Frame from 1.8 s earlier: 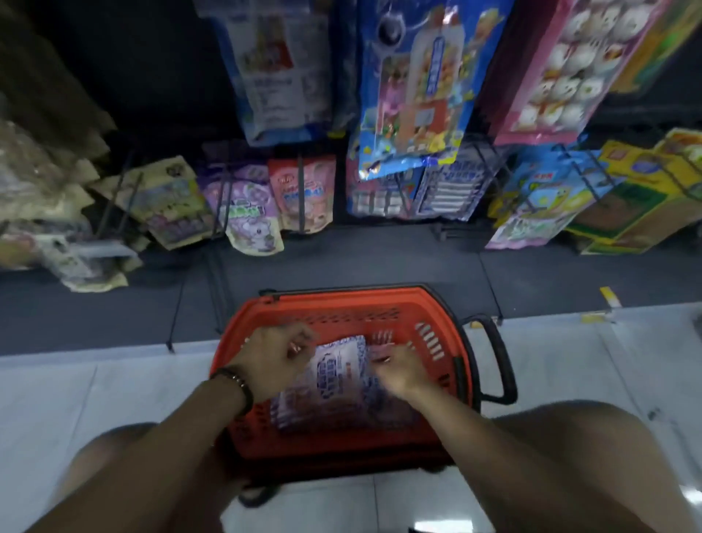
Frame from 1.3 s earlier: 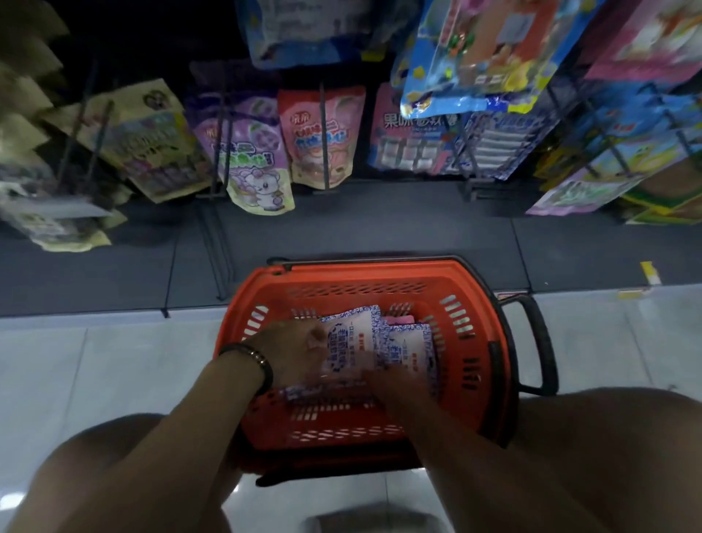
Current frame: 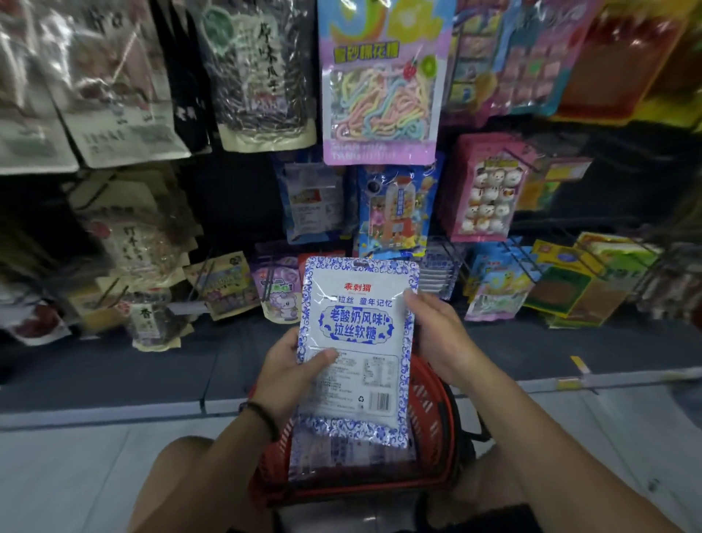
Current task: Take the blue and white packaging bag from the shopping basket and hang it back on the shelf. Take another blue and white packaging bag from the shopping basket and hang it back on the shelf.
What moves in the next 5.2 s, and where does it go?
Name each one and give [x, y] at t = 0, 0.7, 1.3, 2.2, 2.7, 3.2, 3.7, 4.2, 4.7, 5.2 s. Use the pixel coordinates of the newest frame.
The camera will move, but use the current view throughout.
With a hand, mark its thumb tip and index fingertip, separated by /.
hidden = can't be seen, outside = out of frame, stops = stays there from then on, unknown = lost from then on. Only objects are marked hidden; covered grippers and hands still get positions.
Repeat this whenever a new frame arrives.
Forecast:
blue and white candy bag: [356, 349] [369, 315] [391, 310] [467, 316] [459, 314] [451, 309] [441, 281] stops
left hand: [332, 359]/[327, 337] [389, 330]/[368, 309] [371, 306]/[368, 285] [460, 297]/[448, 319] [447, 295]/[447, 309] [442, 283]/[439, 300] [433, 255]/[427, 278] [420, 317]/[420, 313] [330, 406]/[332, 405] [327, 399]/[323, 398]
right hand: [399, 294]/[386, 296] [382, 307]/[379, 299] [425, 286]/[431, 278] [510, 291]/[496, 307] [490, 292]/[492, 299] [484, 288]/[491, 294] [445, 301]/[448, 311] [422, 335]/[422, 339] [368, 416]/[377, 428] [353, 451]/[359, 452]

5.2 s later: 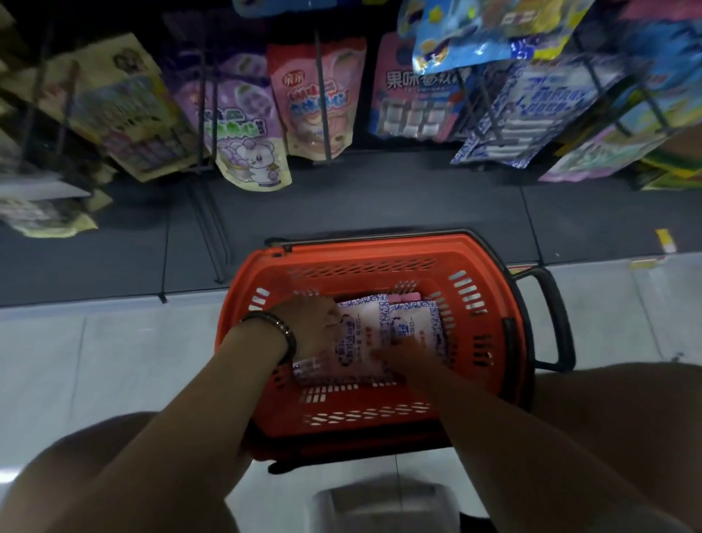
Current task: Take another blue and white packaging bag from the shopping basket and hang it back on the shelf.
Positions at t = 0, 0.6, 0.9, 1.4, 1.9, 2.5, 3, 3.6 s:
blue and white candy bag: [342, 341] [350, 320] [373, 288] [421, 244] [430, 231] [476, 209] [549, 181] [535, 196]
left hand: [344, 326]/[335, 317] [335, 342]/[321, 282] [356, 336]/[359, 298] [474, 344]/[442, 287] outside/[672, 302] [661, 254]/[538, 141] [607, 194]/[626, 191] [577, 166]/[560, 180]
right hand: [374, 360]/[379, 358] [385, 321]/[376, 312] [473, 287]/[462, 276] [614, 348]/[592, 287] [578, 386]/[609, 335] outside [677, 196]/[698, 192] [646, 166]/[667, 158]

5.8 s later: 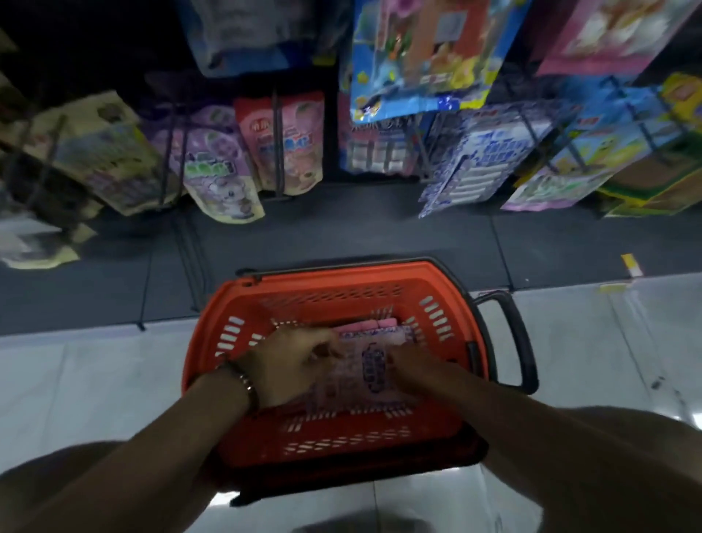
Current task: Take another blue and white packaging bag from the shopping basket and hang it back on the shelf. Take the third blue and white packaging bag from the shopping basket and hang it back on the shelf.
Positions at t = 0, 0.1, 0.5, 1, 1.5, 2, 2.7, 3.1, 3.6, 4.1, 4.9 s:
blue and white candy bag: [356, 371] [356, 371] [358, 372] [342, 389] [366, 369] [361, 332] [364, 301] [378, 320] [433, 275] [532, 218] [511, 222]
left hand: [333, 357]/[346, 353] [326, 355]/[338, 347] [327, 326]/[330, 325] [314, 352]/[316, 328] [357, 382]/[343, 332] [317, 366]/[319, 335] [497, 413]/[360, 312] [310, 309]/[306, 331] [449, 231]/[448, 230] [523, 210]/[513, 222] [534, 176]/[509, 200]

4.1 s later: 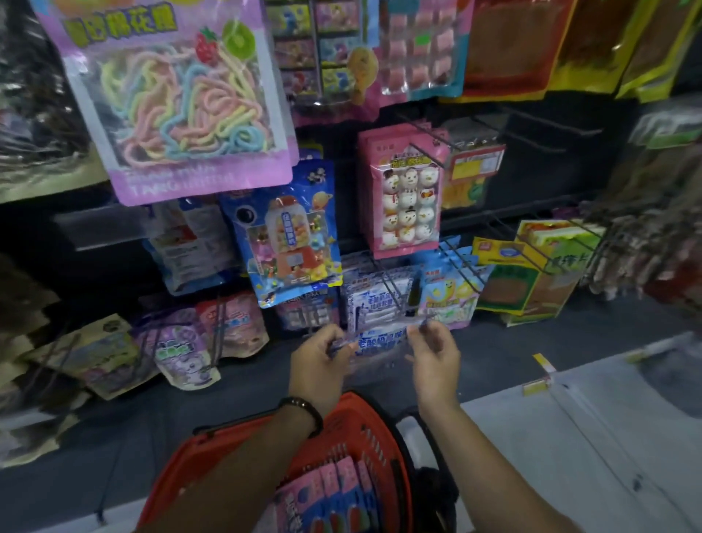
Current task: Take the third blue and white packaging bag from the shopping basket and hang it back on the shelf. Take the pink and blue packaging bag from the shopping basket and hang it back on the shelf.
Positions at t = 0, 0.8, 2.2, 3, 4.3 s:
blue and white candy bag: [382, 346] [400, 345] [377, 310] stops
pink and blue candy bag: [294, 506] [294, 506] [294, 506] [288, 525] [275, 461]
left hand: [350, 345]/[344, 354] [386, 317]/[384, 334] [322, 403]/[325, 400] [231, 483]/[242, 481] [216, 470]/[219, 448]
right hand: [407, 329]/[412, 328] [405, 329]/[416, 310] [338, 403]/[339, 408] [307, 524]/[329, 511] [283, 409]/[289, 408]

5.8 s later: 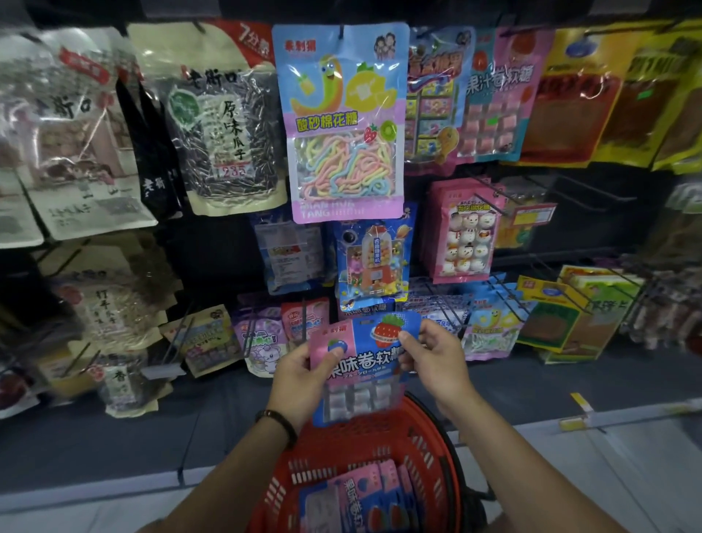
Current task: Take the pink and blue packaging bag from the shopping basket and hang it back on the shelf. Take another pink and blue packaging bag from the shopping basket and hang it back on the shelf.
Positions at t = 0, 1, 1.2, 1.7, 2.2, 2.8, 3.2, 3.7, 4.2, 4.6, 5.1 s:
pink and blue candy bag: [363, 368] [380, 350] [379, 347] [374, 332] stops
pink and blue candy bag: [343, 503] [343, 503] [343, 503] [343, 503] [343, 503] [343, 503] [350, 507] [342, 501] [352, 466] [345, 430] [342, 399]
left hand: [339, 352]/[340, 353] [352, 345]/[362, 352] [353, 341]/[361, 345] [353, 322]/[360, 330] [350, 339]/[340, 344] [333, 460]/[327, 463] [333, 451]/[327, 454] [320, 451]/[314, 453] [326, 463]/[319, 427] [312, 420]/[316, 408] [312, 400]/[279, 386]
right hand: [405, 336]/[406, 343] [400, 337]/[407, 356] [401, 334]/[403, 349] [392, 352]/[393, 352] [376, 413]/[378, 417] [373, 499]/[387, 468] [366, 517]/[385, 526] [358, 496]/[360, 489] [368, 440]/[358, 441] [364, 368]/[363, 363] [364, 391]/[361, 387]

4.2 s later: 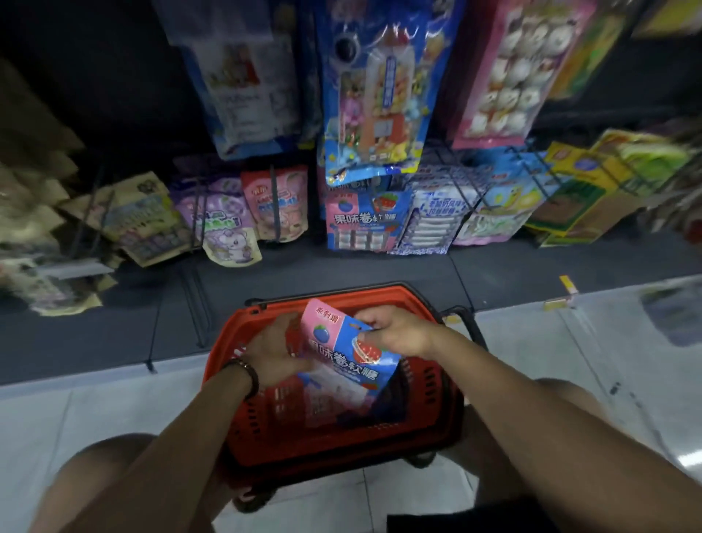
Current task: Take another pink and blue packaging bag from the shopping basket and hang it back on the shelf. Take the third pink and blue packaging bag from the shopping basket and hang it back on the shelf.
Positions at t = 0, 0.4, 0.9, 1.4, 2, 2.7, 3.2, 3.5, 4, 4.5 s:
pink and blue candy bag: [343, 360] [341, 340] [340, 311] [333, 311] [364, 273] [382, 243] [373, 241] [371, 228] stops
left hand: [318, 368]/[305, 327] [301, 335]/[306, 318] [302, 317]/[251, 297] [300, 303]/[317, 293] [322, 277]/[326, 258] [348, 245]/[354, 253] [342, 230]/[349, 238] [343, 215]/[349, 227] [341, 223]/[327, 239] [307, 360]/[309, 360]
right hand: [365, 341]/[354, 344] [376, 270]/[371, 263] [377, 304]/[373, 297] [340, 331]/[336, 295] [421, 253]/[425, 268] [408, 239]/[412, 256] [402, 227]/[410, 240] [405, 222]/[407, 220] [381, 271]/[382, 273] [374, 372]/[382, 355]

